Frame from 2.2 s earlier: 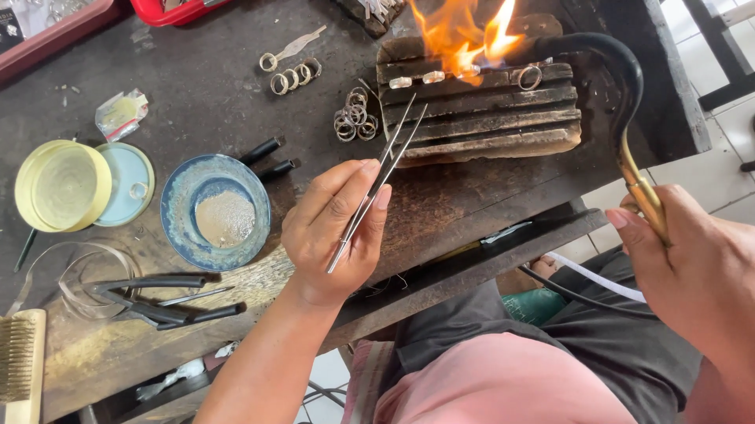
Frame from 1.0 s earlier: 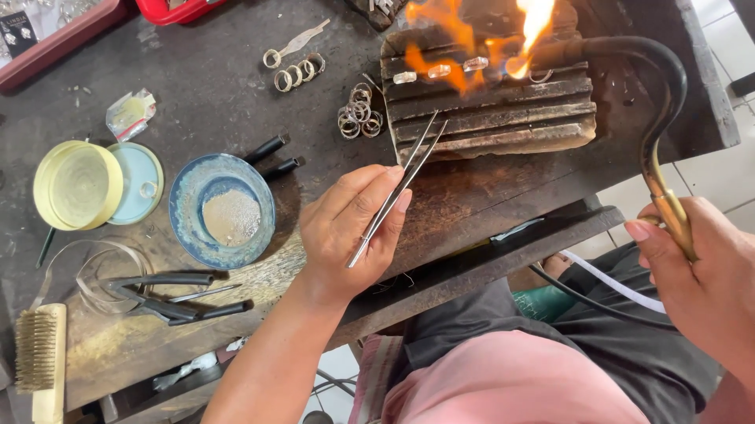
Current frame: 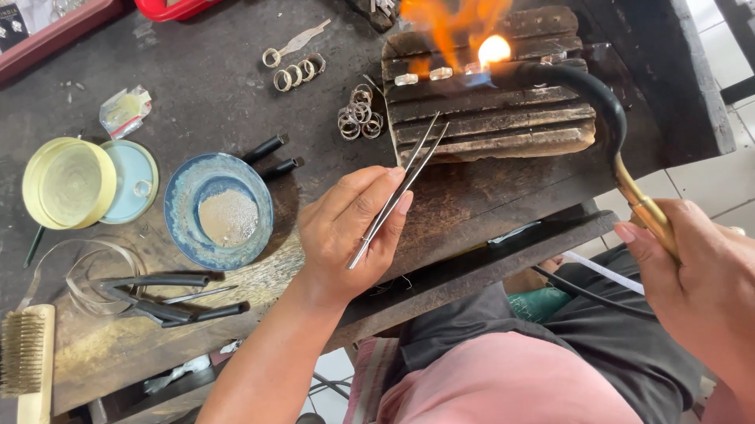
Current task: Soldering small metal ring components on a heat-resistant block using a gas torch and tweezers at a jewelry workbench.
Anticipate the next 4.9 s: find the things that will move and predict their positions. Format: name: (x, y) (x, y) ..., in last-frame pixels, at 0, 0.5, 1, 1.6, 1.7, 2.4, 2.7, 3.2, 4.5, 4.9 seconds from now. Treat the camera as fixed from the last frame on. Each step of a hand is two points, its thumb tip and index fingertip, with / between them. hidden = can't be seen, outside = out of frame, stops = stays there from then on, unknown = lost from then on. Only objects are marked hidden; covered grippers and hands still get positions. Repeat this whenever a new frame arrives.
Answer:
gas torch with curved black neck and brass handle: (616, 147) (649, 128) (655, 143) (664, 140) (662, 142) (633, 155) (624, 154) (625, 151) (641, 145) (608, 142)
right hand: (629, 230)/(642, 227) (643, 214)/(650, 228) (645, 226)/(652, 241) (649, 227)/(654, 234) (650, 226)/(655, 240) (639, 232)/(653, 235) (640, 233)/(655, 225) (649, 229)/(662, 217) (668, 227)/(693, 225) (654, 223)/(681, 216)

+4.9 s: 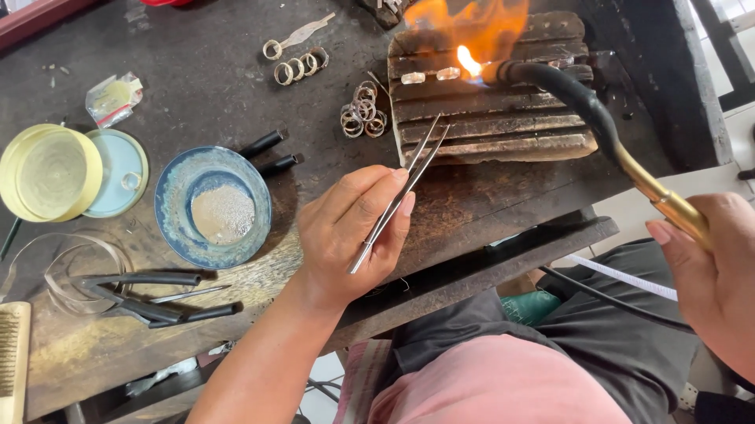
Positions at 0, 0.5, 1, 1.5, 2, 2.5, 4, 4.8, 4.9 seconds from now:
gas torch with curved black neck and brass handle: (613, 146) (652, 128) (679, 139) (672, 145) (674, 146) (674, 146) (667, 120) (670, 156) (659, 158)
right hand: (658, 228)/(683, 221) (666, 215)/(689, 217) (672, 229)/(684, 238) (669, 233)/(677, 244) (665, 235)/(679, 247) (665, 234)/(684, 252) (678, 210)/(702, 196) (678, 246)/(702, 233) (679, 245)/(700, 232)

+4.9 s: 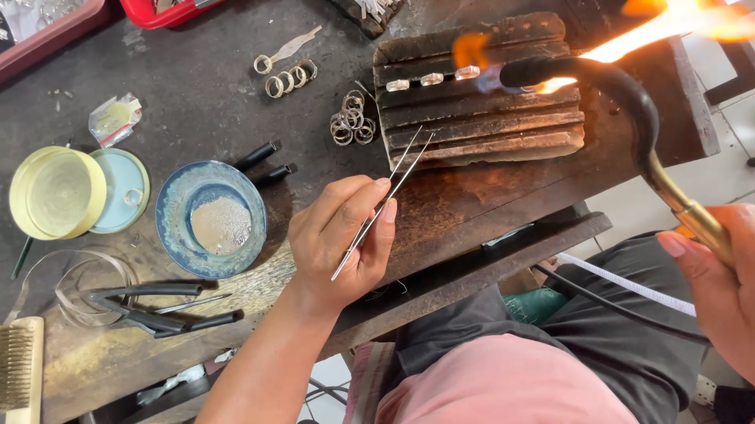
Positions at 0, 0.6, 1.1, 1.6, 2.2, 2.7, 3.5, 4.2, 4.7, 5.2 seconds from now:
gas torch with curved black neck and brass handle: (644, 153) (604, 127) (674, 135) (688, 157) (699, 156) (675, 157) (657, 130) (670, 145) (663, 139) (628, 140)
steel tweezers: (382, 205) (382, 205) (380, 206) (379, 206) (380, 206) (380, 206) (379, 206) (378, 197) (400, 217) (413, 209)
left hand: (387, 204)/(384, 188) (387, 205)/(385, 188) (387, 205)/(384, 188) (387, 206)/(385, 189) (387, 207)/(384, 189) (387, 206)/(384, 189) (385, 206)/(383, 189) (384, 198)/(381, 180) (400, 227)/(392, 208) (414, 219)/(406, 204)
right hand: (668, 239)/(690, 225) (648, 205)/(668, 209) (665, 226)/(675, 229) (666, 241)/(670, 250) (669, 240)/(669, 244) (657, 237)/(659, 245) (647, 221)/(654, 228) (651, 221)/(649, 234) (655, 206)/(653, 219) (634, 204)/(630, 209)

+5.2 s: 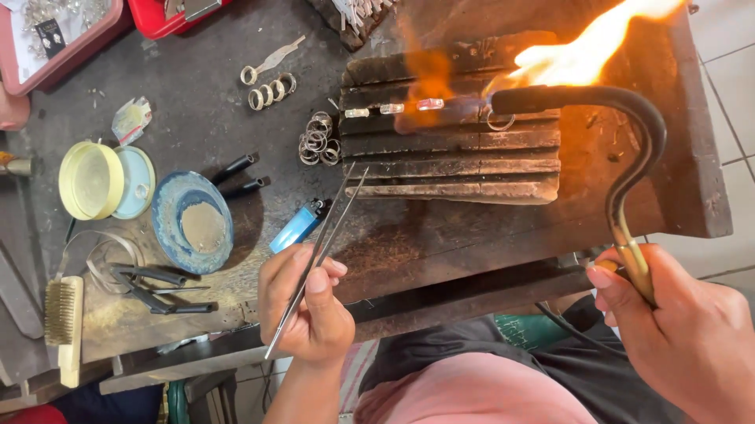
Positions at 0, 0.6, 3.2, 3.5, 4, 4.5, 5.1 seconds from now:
gas torch with curved black neck and brass handle: (618, 194) (736, 245) (716, 3) (610, 225) (638, 229) (642, 236) (649, 237)
steel tweezers: (315, 261) (302, 269) (284, 303) (295, 299) (331, 230) (359, 209) (366, 206)
left hand: (312, 273)/(309, 256) (301, 280)/(298, 259) (286, 308)/(290, 291) (298, 309)/(293, 288) (343, 230)/(328, 214) (374, 210)/(358, 194) (378, 209)/(365, 192)
right hand: (605, 272)/(608, 273) (664, 279)/(657, 277) (740, 320)/outside (579, 308)/(601, 310) (586, 288)/(596, 296) (586, 287)/(586, 311) (592, 289)/(593, 310)

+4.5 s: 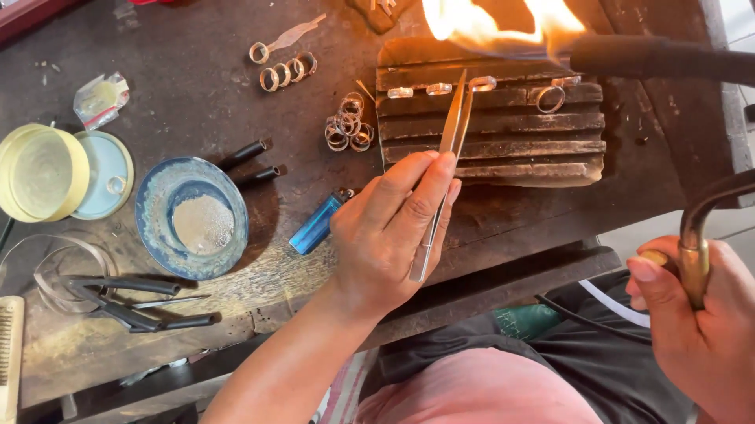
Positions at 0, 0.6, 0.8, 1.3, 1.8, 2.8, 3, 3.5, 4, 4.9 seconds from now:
gas torch with curved black neck and brass handle: (698, 203) (698, 205) (693, 205) (725, 213) (639, 205) (614, 212) (605, 206) (584, 203) (612, 182) (583, 202)
steel tweezers: (442, 179) (448, 177) (453, 179) (518, 186) (378, 228) (319, 233) (323, 235) (323, 234) stops
small silver ring: (481, 84) (489, 83) (493, 82) (563, 102) (550, 111) (514, 136) stops
left hand: (452, 182)/(451, 160) (454, 181)/(456, 158) (460, 181)/(463, 160) (529, 187)/(533, 163) (386, 235)/(381, 210) (327, 242)/(317, 223) (330, 241)/(321, 222) (332, 238)/(323, 222) (334, 235)/(324, 218) (338, 233)/(324, 217)
right hand: (645, 257)/(639, 281) (646, 259)/(642, 281) (644, 258)/(642, 285) (666, 273)/(668, 280) (628, 280)/(635, 282) (603, 306)/(614, 313) (596, 302)/(614, 313) (583, 301)/(621, 330) (591, 288)/(630, 302) (589, 297)/(628, 323)

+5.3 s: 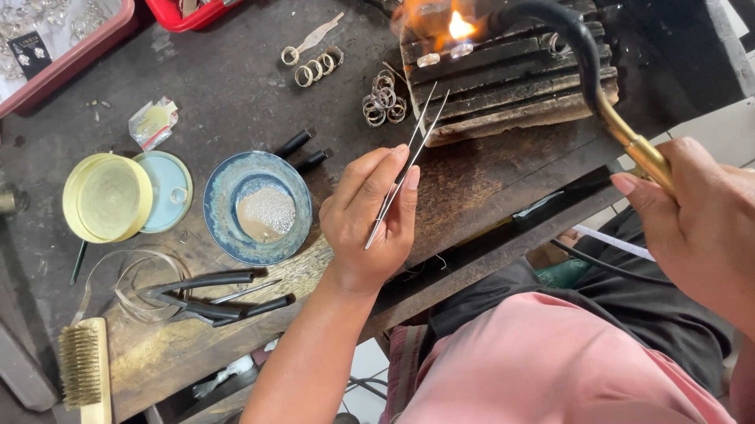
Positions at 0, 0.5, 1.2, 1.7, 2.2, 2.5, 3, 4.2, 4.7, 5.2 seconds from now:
gas torch with curved black neck and brass handle: (593, 94) (634, 115) (619, 117) (589, 104) (626, 98) (662, 96) (633, 108) (558, 124) (585, 86) (645, 98)
right hand: (627, 177)/(668, 191) (644, 198)/(674, 210) (648, 199)/(674, 206) (631, 182)/(660, 190) (651, 183)/(682, 191) (666, 188)/(694, 181) (664, 193)/(692, 193) (653, 186)/(672, 187) (648, 158)/(679, 153) (670, 186)/(698, 176)

